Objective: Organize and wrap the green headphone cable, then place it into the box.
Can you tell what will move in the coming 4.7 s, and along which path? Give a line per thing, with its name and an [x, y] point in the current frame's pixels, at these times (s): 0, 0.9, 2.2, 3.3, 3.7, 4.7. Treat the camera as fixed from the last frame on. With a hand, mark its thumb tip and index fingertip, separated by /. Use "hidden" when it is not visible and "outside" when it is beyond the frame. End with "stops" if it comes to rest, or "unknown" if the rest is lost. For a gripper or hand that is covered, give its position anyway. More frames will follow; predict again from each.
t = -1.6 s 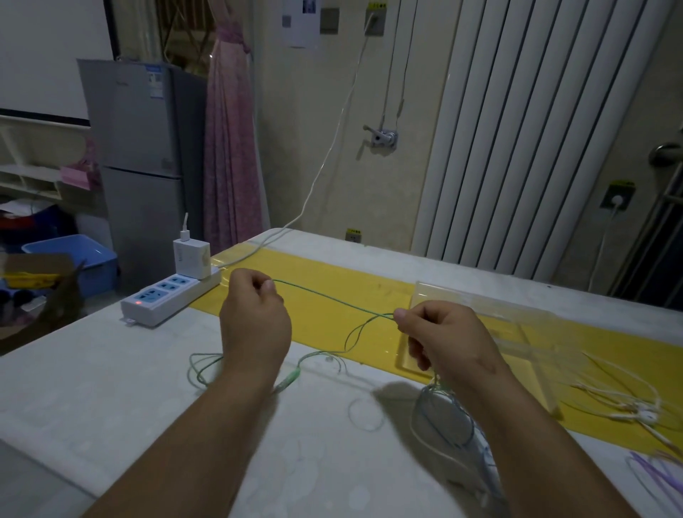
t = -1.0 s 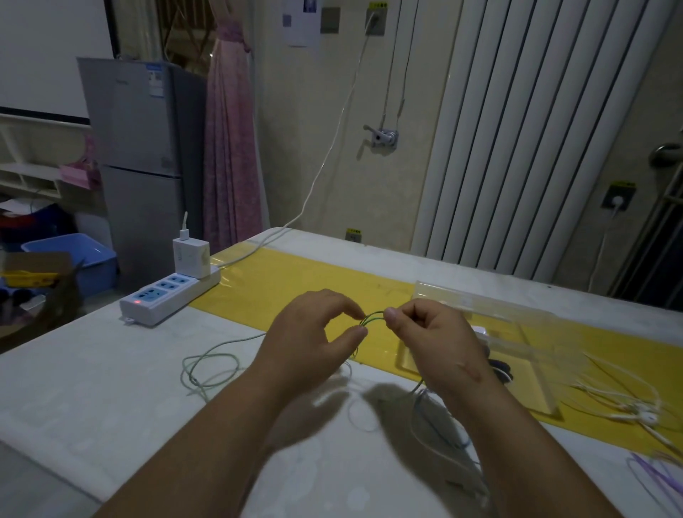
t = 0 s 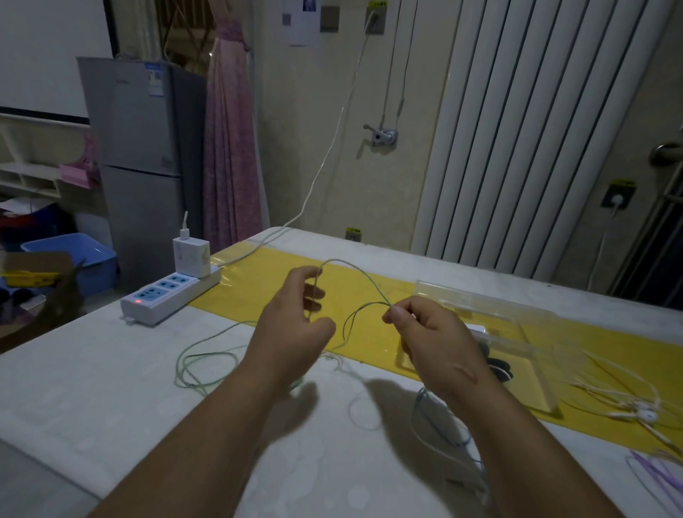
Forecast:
green wired earphones: [347, 320] [361, 296] [350, 327] [333, 330] [330, 295] [330, 306]
left hand: [327, 323]/[328, 276] [337, 330]/[357, 313] [343, 322]/[345, 319] [267, 259]/[289, 278] [260, 263]/[280, 273] [261, 269]/[272, 278]
right hand: [394, 305]/[383, 322] [461, 269]/[444, 284] [418, 297]/[410, 310] [370, 365]/[378, 384] [386, 305]/[389, 336] [381, 319]/[401, 342]

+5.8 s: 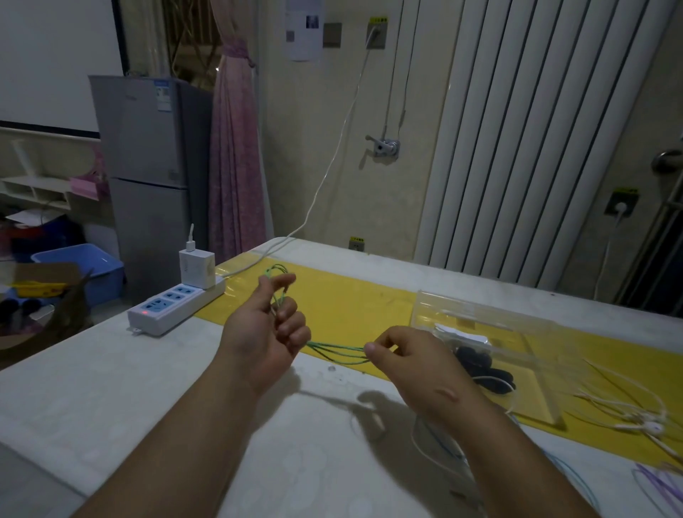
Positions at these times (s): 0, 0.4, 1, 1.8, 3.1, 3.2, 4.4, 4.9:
green wired earphones: [320, 347] [351, 374] [370, 362] [387, 351] [356, 374] [360, 385] [531, 486] outside
white wired earphones: [432, 449] [432, 449] [432, 449] [432, 449] [432, 449] [432, 449] [508, 415] [482, 401]
left hand: [268, 272]/[295, 277] [331, 300]/[322, 336] [368, 343]/[350, 352] [355, 347]/[360, 339] [326, 343]/[342, 342] [331, 350]/[347, 351] [455, 395]/[468, 394] [430, 393]/[455, 389]
right hand: [369, 335]/[371, 359] [378, 322]/[380, 315] [388, 324]/[378, 333] [413, 289]/[424, 339] [349, 387]/[369, 410] [353, 394]/[364, 407] [484, 447]/[473, 417] [456, 447]/[444, 423]

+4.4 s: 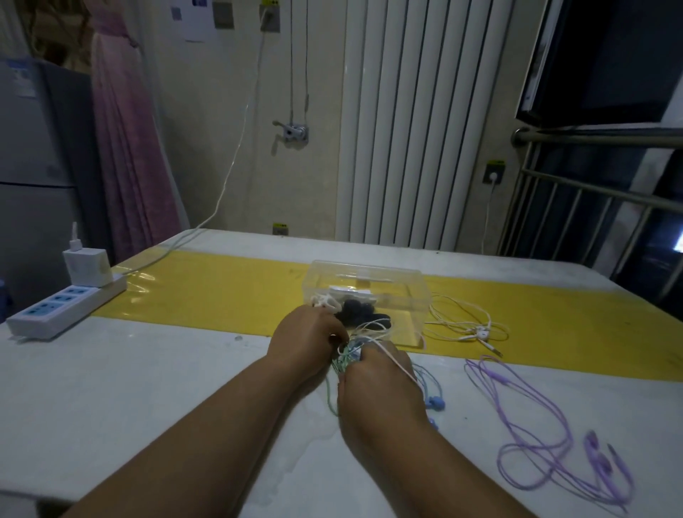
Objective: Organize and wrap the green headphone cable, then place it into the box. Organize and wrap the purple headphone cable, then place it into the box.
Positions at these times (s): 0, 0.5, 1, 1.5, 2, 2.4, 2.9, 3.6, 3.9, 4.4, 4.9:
green wired earphones: [340, 365] [312, 393] [350, 369] stops
purple wired earphones: [544, 440] [544, 440] [544, 440] [544, 440] [544, 440] [544, 440] [544, 440] [568, 446] [595, 448] [584, 377] [373, 269]
white wired earphones: [374, 342] [357, 336] [317, 339] [327, 336] [357, 340] [373, 345] [356, 346] stops
left hand: [341, 338]/[352, 335] [322, 340]/[342, 333] [307, 324]/[295, 333] [324, 342]/[317, 337] [328, 312]/[327, 315] [349, 310]/[360, 306] [460, 359]/[454, 357] [471, 370]/[466, 372] [503, 366]/[506, 362] [494, 312]/[511, 308] [344, 244]/[351, 234]
right hand: [357, 368]/[352, 350] [333, 372]/[326, 357] [338, 328]/[325, 329] [345, 321]/[334, 327] [395, 309]/[385, 314] [434, 325]/[421, 329] [495, 372]/[514, 380] [518, 420]/[536, 402] [541, 414]/[534, 391] [526, 353]/[518, 361] [391, 273]/[386, 285]

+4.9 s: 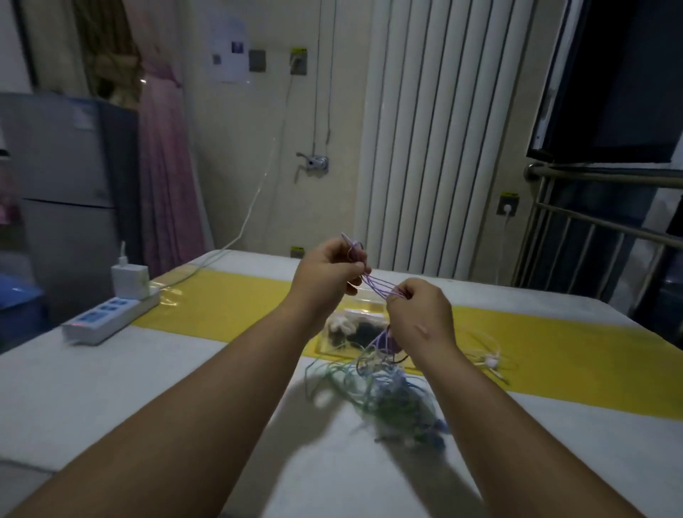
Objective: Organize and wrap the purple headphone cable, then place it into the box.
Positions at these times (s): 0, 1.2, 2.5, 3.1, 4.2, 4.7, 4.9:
purple wired earphones: [381, 294] [239, 359] [241, 345] [237, 338] [241, 346] stops
left hand: [358, 271]/[364, 262] [231, 321]/[217, 341] [252, 339]/[258, 332] [220, 298]/[221, 303] [235, 303]/[235, 317] [221, 303]/[230, 309] [218, 298]/[227, 302]
right hand: [399, 298]/[395, 309] [280, 349]/[271, 343] [286, 329]/[281, 326] [306, 326]/[289, 322] [294, 320]/[292, 320] [304, 311]/[301, 305] [306, 314]/[299, 312]

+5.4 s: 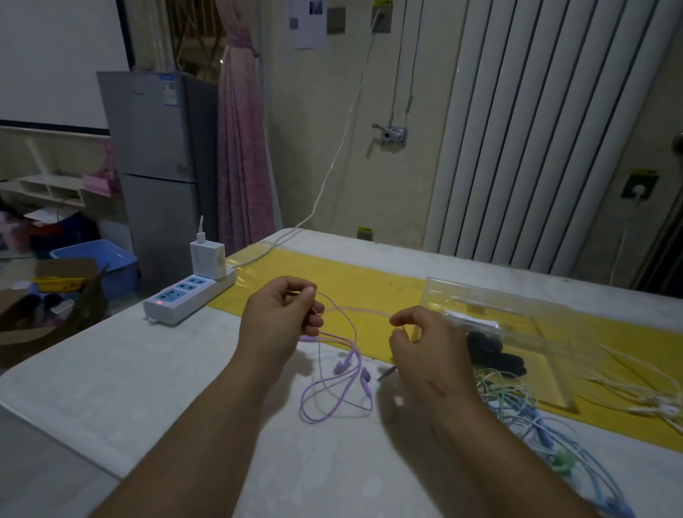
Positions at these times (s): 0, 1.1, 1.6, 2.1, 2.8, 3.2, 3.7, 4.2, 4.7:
purple wired earphones: [339, 363] [354, 363] [354, 364] [357, 353] [362, 349] [373, 305] [368, 295] [364, 304] [367, 302]
left hand: [307, 291]/[314, 290] [342, 346]/[354, 333] [350, 335]/[358, 331] [328, 316]/[344, 313] [341, 320]/[343, 315] [289, 290]/[295, 290] [267, 268]/[282, 281] [292, 289]/[298, 285] [294, 302]/[330, 298]
right hand: [400, 328]/[387, 319] [379, 319]/[372, 343] [370, 335]/[373, 315] [371, 335]/[368, 331] [395, 303]/[392, 318] [486, 273]/[474, 278] [463, 272]/[450, 282] [446, 274]/[435, 286] [425, 284]/[417, 300]

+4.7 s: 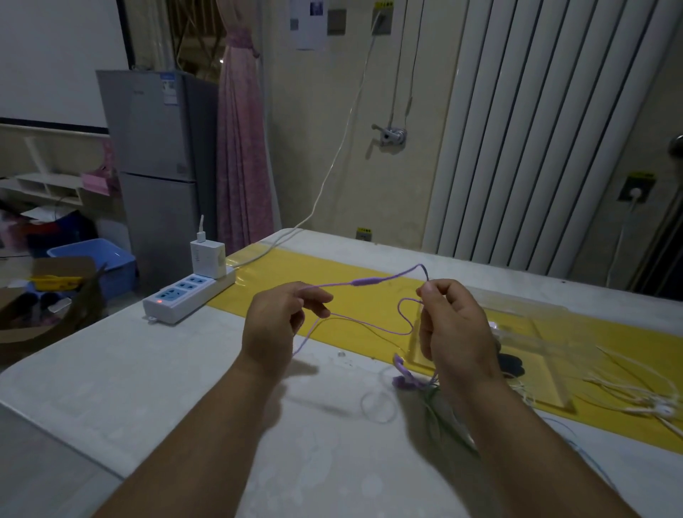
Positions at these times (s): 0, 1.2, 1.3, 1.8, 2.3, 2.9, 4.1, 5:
purple wired earphones: [368, 302] [360, 298] [353, 295] [349, 302] [351, 298] [363, 291] [346, 340] [351, 319]
left hand: [295, 302]/[330, 298] [267, 279]/[267, 277] [270, 279]/[264, 277] [298, 297]/[302, 312] [284, 293]/[286, 285] [335, 306]/[333, 307] [298, 275]/[301, 287] [260, 287]/[246, 277]
right hand: [426, 285]/[418, 301] [469, 276]/[452, 288] [455, 278]/[441, 290] [446, 279]/[435, 296] [423, 282]/[430, 325] [412, 293]/[407, 324] [364, 331]/[356, 342] [398, 292]/[390, 317]

